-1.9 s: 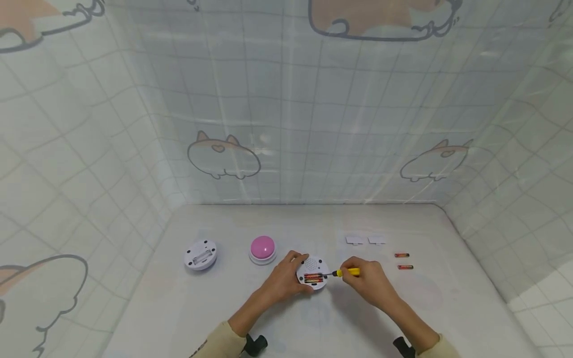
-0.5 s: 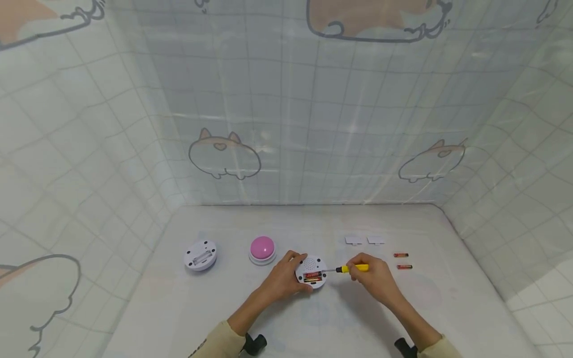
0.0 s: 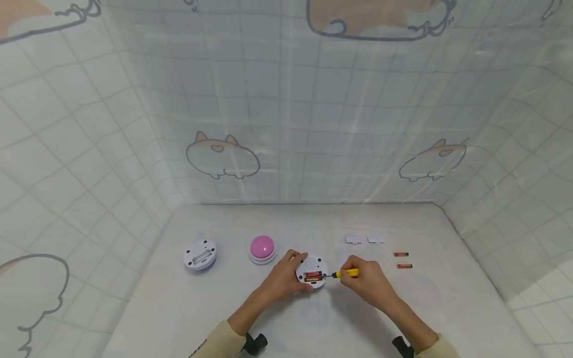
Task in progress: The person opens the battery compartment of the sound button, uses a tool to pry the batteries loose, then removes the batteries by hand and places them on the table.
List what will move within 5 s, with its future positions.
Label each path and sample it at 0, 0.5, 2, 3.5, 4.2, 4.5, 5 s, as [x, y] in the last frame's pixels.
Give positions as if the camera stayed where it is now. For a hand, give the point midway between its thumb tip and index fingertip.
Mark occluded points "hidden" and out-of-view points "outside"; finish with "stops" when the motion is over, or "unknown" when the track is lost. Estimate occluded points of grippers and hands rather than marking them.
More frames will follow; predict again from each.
yellow-handled screwdriver: [343, 273] [335, 277] [347, 269] [356, 275] [354, 282] [354, 283] hidden
right hand: [335, 278] [324, 281] [341, 271] [354, 281] [354, 290] [351, 288] [322, 273]

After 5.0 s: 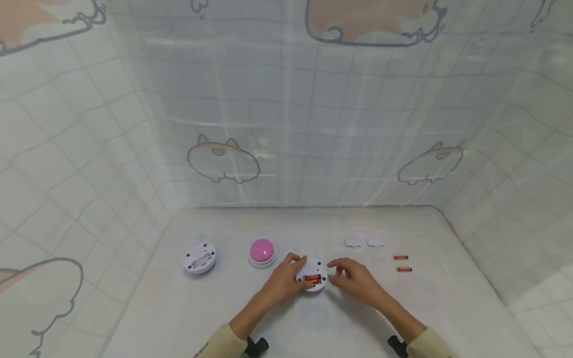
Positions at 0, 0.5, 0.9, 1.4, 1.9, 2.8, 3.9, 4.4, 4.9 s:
red battery: [312, 277] [311, 279] [311, 278] [325, 273] [370, 263] [382, 257] stops
right hand: [322, 275] [311, 282] [311, 280] [324, 274] [369, 265] [382, 260] [308, 286] stops

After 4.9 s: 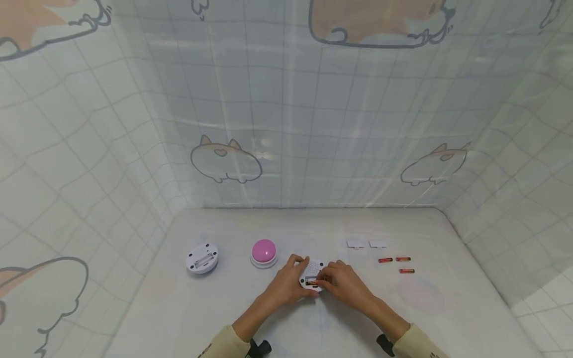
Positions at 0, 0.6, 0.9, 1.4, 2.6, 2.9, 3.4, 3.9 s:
white round sound button with open battery compartment: [312, 275] [308, 281] [291, 292] [252, 303] [192, 299] stops
red and orange battery: [313, 283] [338, 275] [363, 272] [386, 271] stops
left hand: [306, 278] [300, 283] [282, 296] [244, 308] [181, 303] [176, 302] [220, 279] [254, 264]
right hand: [310, 286] [335, 279] [361, 276] [385, 274] [387, 275] [386, 272] [352, 264] [311, 259]

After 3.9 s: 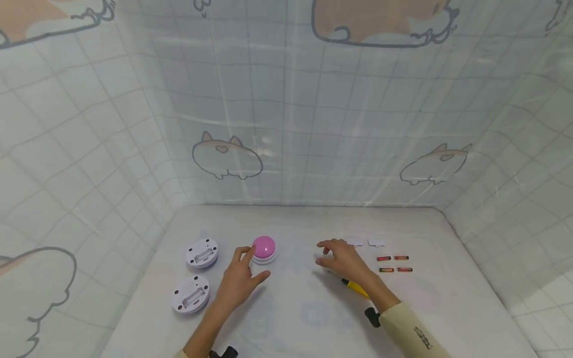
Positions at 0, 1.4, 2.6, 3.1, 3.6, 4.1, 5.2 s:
pink-topped sound button with white base: [264, 250] [264, 249] [273, 251] [298, 261] [315, 277] [318, 274] [320, 275]
left hand: [254, 261] [253, 250] [262, 254] [286, 266] [300, 282] [302, 279] [300, 274]
right hand: [310, 256] [274, 254] [276, 256] [301, 268] [318, 287] [321, 282] [327, 277]

